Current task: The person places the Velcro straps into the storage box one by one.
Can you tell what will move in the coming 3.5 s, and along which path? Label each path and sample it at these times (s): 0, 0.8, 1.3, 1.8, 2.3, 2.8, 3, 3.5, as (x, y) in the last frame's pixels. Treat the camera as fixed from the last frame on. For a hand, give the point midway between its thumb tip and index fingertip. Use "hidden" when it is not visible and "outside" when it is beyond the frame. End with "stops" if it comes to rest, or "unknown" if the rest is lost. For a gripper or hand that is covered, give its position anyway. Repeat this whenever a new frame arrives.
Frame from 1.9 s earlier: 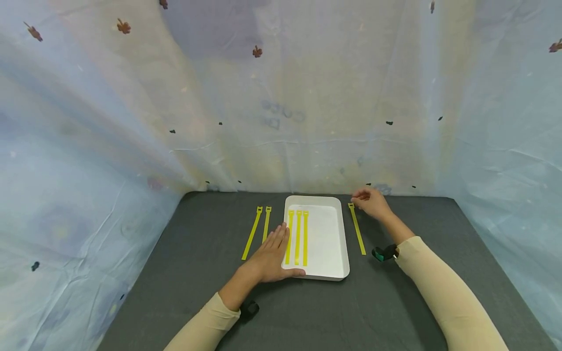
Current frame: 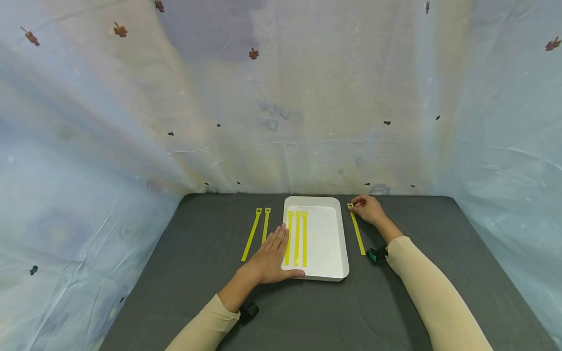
yellow Velcro strap: (357, 229) (357, 230) (356, 230) (356, 229) (357, 227) (355, 216) (354, 211) (347, 210)
right hand: (348, 206) (350, 208) (350, 208) (350, 205) (351, 200) (353, 192) (352, 189) (348, 186)

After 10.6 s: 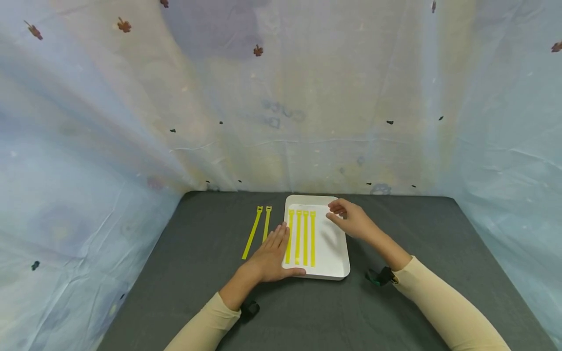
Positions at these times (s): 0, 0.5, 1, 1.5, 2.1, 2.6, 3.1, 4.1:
right hand: (324, 212) (332, 222) (333, 236) unknown

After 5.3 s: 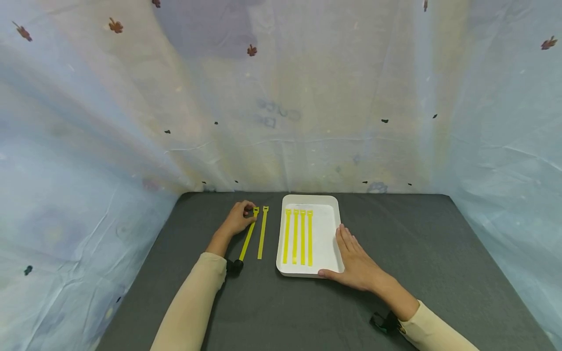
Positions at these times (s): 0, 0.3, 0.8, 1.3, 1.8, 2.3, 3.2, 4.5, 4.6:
yellow Velcro strap: (249, 233) (251, 234) (249, 234) (252, 230) (266, 217) (283, 211) (309, 218) (327, 231) (327, 231)
left hand: (251, 214) (251, 216) (250, 214) (250, 205) (255, 193) (271, 185) (302, 193) (318, 207) (318, 207)

